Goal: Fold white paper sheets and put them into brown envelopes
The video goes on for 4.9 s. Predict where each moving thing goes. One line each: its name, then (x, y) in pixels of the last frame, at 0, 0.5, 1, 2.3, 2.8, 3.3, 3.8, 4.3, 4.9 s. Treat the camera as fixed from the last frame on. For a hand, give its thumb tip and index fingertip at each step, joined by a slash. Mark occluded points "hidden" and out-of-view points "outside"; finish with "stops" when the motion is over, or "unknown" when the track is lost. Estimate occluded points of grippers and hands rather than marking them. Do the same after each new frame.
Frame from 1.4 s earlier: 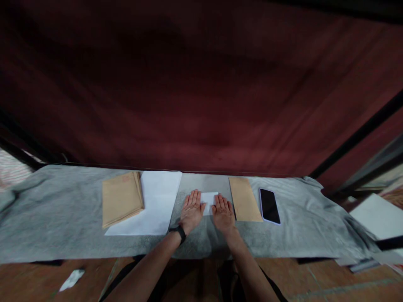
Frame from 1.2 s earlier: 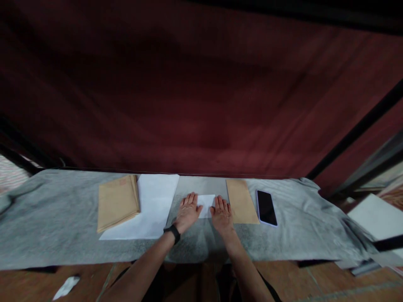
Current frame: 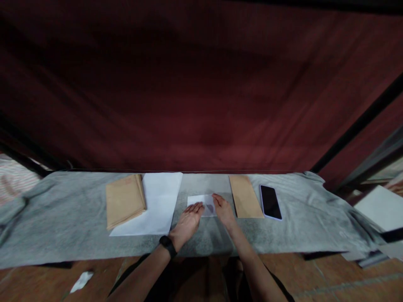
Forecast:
left hand: (195, 219)/(205, 209) (205, 214)/(204, 202) unknown
right hand: (215, 199)/(210, 196) (207, 210)/(205, 200) (214, 207)/(214, 197) (219, 203)/(218, 207) (220, 204)/(219, 206) (219, 200)/(219, 198) (210, 207)/(212, 195) (214, 206)/(217, 194) (208, 213)/(210, 199)

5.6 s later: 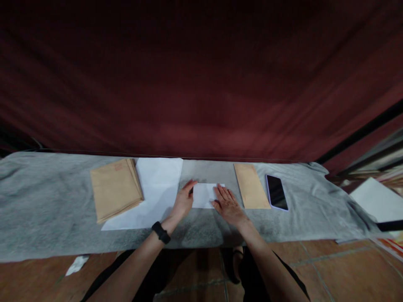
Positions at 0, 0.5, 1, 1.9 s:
left hand: (193, 194)/(199, 183) (198, 191)/(199, 186) stops
right hand: (214, 203)/(215, 189) (216, 211)/(215, 191) (225, 189)/(221, 187) (214, 197)/(216, 185)

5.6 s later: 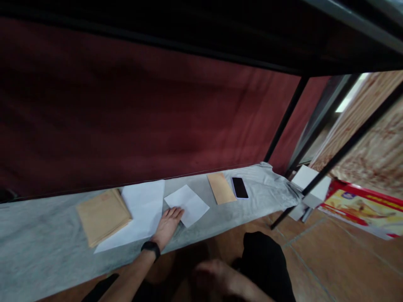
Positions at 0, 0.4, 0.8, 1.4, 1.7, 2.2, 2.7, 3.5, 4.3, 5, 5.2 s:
folded white paper sheet: (187, 206) (191, 201) (189, 203) (188, 203) (187, 201) (188, 203) (188, 202) (188, 203) (189, 205) (187, 193) (188, 200)
left hand: (173, 220)/(184, 212) (182, 216)/(190, 209) (172, 210)/(183, 210) (175, 205)/(182, 206) (189, 203)/(190, 194) (186, 203)/(181, 194) (194, 213)/(192, 201) (182, 201)/(176, 194) (180, 193)/(179, 194) (175, 204)/(181, 200) (177, 215)/(186, 211)
right hand: (198, 268)/(195, 263) (205, 211)/(198, 206) (196, 207)/(191, 201) (186, 207)/(184, 199) (188, 206)/(187, 196) (193, 198)/(195, 189) (194, 197)/(196, 189) (191, 196)/(194, 188) (197, 191)/(197, 191) (202, 194)/(200, 194) (205, 207)/(197, 207)

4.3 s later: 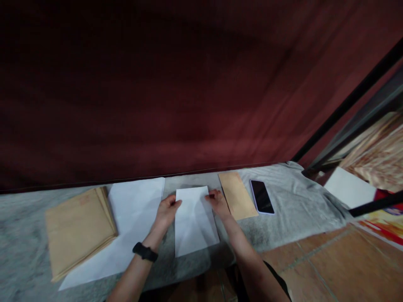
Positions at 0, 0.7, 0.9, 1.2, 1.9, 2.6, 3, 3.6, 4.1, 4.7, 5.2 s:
folded white paper sheet: (195, 218) (193, 207) (194, 214) (193, 212) (194, 205) (193, 202) stops
left hand: (183, 202)/(182, 202) (176, 223)/(184, 216) (179, 237)/(190, 230) (183, 237)/(190, 232) (182, 208)/(180, 215) (177, 203)/(177, 207) (177, 202)/(176, 204) stops
right hand: (207, 197)/(206, 197) (214, 209)/(211, 209) (217, 226)/(207, 225) (211, 230)/(205, 232) (209, 206)/(210, 209) (206, 198)/(210, 197) (206, 195)/(210, 195) (192, 208)/(194, 195) (194, 206)/(196, 193) (192, 208)/(193, 195) (194, 204)/(193, 193)

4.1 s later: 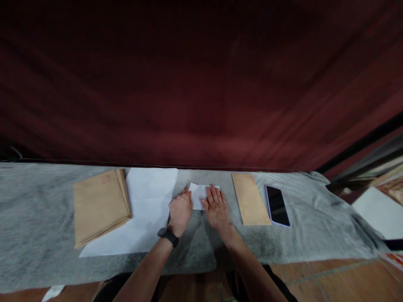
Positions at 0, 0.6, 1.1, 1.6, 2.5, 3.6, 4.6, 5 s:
left hand: (189, 193)/(187, 194) (189, 192)/(187, 193) (189, 194)/(187, 194) (190, 193)/(187, 193) (197, 202)/(193, 189) (196, 213)/(204, 204) (191, 199)/(189, 186) (190, 201)/(194, 193)
right hand: (204, 201)/(207, 189) (203, 203)/(204, 191) (204, 200)/(205, 189) (204, 202)/(206, 189) (218, 201)/(219, 189) (211, 210)/(213, 197) (222, 197)/(224, 191) (205, 208)/(206, 195)

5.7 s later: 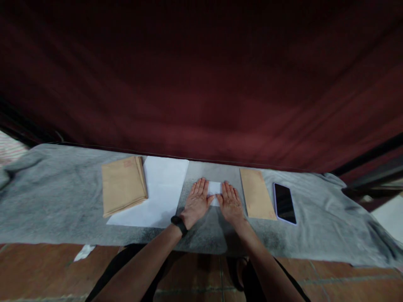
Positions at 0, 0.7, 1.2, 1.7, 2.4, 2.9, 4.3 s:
left hand: (213, 196)/(208, 182) (209, 200)/(211, 186) (208, 200)/(207, 186) (205, 200)/(202, 186) (205, 194)/(200, 178) (205, 190)/(205, 178) (208, 202)/(201, 187)
right hand: (220, 197)/(223, 185) (214, 199)/(215, 186) (217, 200)/(219, 187) (223, 199)/(227, 187) (228, 188)/(223, 185) (227, 202)/(219, 201) (216, 200)/(217, 187)

